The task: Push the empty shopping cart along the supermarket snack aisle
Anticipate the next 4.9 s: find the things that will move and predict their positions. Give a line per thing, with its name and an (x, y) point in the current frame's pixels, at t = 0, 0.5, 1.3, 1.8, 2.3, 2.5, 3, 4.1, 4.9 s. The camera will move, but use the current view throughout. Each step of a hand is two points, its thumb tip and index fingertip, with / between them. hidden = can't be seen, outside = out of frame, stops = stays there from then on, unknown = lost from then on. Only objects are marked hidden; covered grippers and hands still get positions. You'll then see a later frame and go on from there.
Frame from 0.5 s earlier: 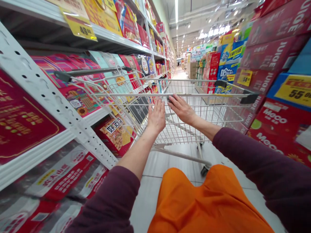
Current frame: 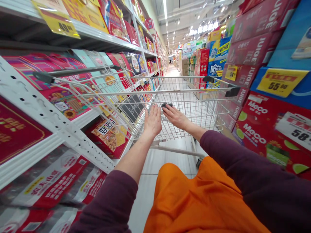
dark gray cleaning cloth: (166, 106) (174, 88) (189, 86) (193, 111) (204, 91) (208, 101) (225, 85) (218, 105) (210, 105)
left hand: (158, 121)/(159, 107) (165, 112)/(167, 96) (175, 112)/(180, 95) (180, 119)/(184, 107) (191, 107)/(196, 94) (189, 111)/(193, 100) (198, 110)/(204, 98) (189, 112)/(193, 100) (181, 114)/(186, 100)
right hand: (169, 117)/(162, 115) (177, 101)/(167, 97) (190, 102)/(180, 96) (193, 120)/(187, 118) (204, 101)/(197, 96) (206, 112)/(199, 109) (221, 96)/(214, 87) (218, 112)/(213, 103) (210, 114)/(203, 106)

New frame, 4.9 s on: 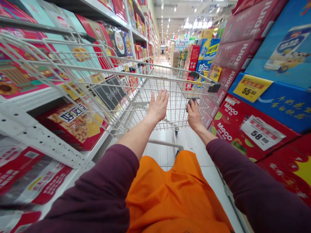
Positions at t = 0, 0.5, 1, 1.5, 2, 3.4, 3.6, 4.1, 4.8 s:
dark gray cleaning cloth: (191, 103) (181, 83) (175, 97) (164, 93) (147, 78) (143, 107) (130, 88) (130, 103) (117, 97)
left hand: (162, 109)/(169, 94) (154, 105)/(159, 91) (152, 107)/(157, 94) (150, 112)/(152, 98) (140, 109)/(141, 95) (122, 115)/(123, 99) (119, 111)/(118, 95) (115, 115)/(112, 98) (105, 115)/(101, 98)
right hand: (191, 112)/(186, 103) (180, 96)/(173, 87) (174, 107)/(167, 101) (163, 106)/(156, 102) (149, 97)/(138, 90) (145, 117)/(138, 117) (135, 103)/(124, 103) (133, 114)/(126, 115) (121, 111)/(114, 111)

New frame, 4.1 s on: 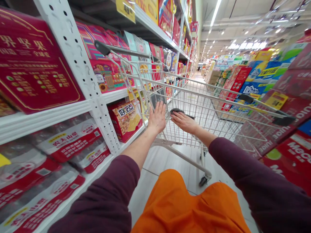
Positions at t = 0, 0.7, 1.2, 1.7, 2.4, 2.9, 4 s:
dark gray cleaning cloth: (177, 111) (169, 104) (159, 80) (161, 110) (152, 102) (159, 74) (175, 93)
left hand: (163, 119)/(165, 105) (156, 117)/(157, 102) (150, 112)/(151, 97) (147, 115)/(147, 101) (140, 112)/(137, 97) (149, 106)/(147, 90) (167, 113)/(167, 99)
right hand: (177, 122)/(170, 121) (169, 116)/(162, 115) (160, 98)/(149, 93) (160, 120)/(154, 119) (151, 114)/(146, 112) (158, 94)/(148, 89) (175, 105)/(167, 101)

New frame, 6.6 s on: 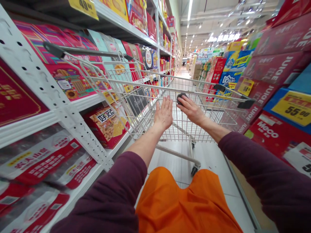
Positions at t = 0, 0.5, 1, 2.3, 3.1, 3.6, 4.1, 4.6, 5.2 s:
dark gray cleaning cloth: (181, 98) (185, 107) (194, 115) (224, 94) (238, 101) (232, 113) (216, 110) (196, 96) (188, 112)
left hand: (169, 115)/(171, 100) (174, 117)/(177, 102) (179, 119)/(182, 105) (203, 116)/(210, 100) (207, 116)/(213, 102) (206, 118)/(211, 105) unknown
right hand: (182, 107)/(175, 106) (185, 118)/(178, 116) (193, 124)/(187, 122) (218, 106)/(214, 96) (233, 107)/(229, 96) (228, 121)/(223, 112) (212, 119)/(204, 114) (197, 107)/(188, 100) (186, 122)/(179, 120)

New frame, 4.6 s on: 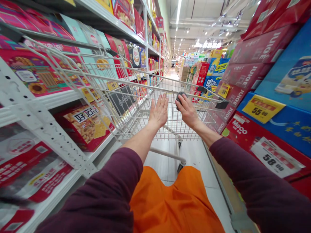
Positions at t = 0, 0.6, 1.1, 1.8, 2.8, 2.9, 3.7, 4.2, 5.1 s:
dark gray cleaning cloth: (180, 97) (173, 113) (155, 102) (141, 95) (134, 109) (137, 115) (127, 114) (107, 87) (143, 84)
right hand: (181, 108)/(173, 101) (171, 122)/(165, 120) (155, 114)/(148, 114) (143, 106)/(133, 104) (134, 120)/(129, 120) (136, 125)/(131, 124) (125, 124)/(121, 124) (112, 102)/(103, 98) (143, 91)/(141, 84)

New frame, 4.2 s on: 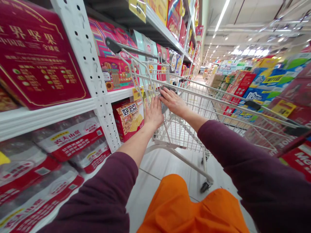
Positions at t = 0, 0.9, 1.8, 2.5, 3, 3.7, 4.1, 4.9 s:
metal wire shopping cart: (192, 115) (192, 115) (192, 115) (192, 115) (194, 113) (200, 108) (204, 107) (209, 108)
dark gray cleaning cloth: (164, 89) (198, 89) (234, 105) (262, 119) (248, 116) (235, 118) (235, 117) (226, 113)
left hand: (161, 114)/(160, 100) (189, 100)/(191, 86) (200, 106)/(203, 91) (193, 104)/(190, 89) (200, 106)/(201, 88) (228, 118)/(229, 110) (220, 119)/(222, 109) (210, 127)/(217, 108)
right hand: (165, 102)/(157, 98) (197, 96)/(194, 89) (236, 108)/(232, 101) (263, 124)/(256, 114) (255, 120)/(246, 114) (242, 117)/(232, 114) (236, 123)/(231, 114) (223, 118)/(219, 110)

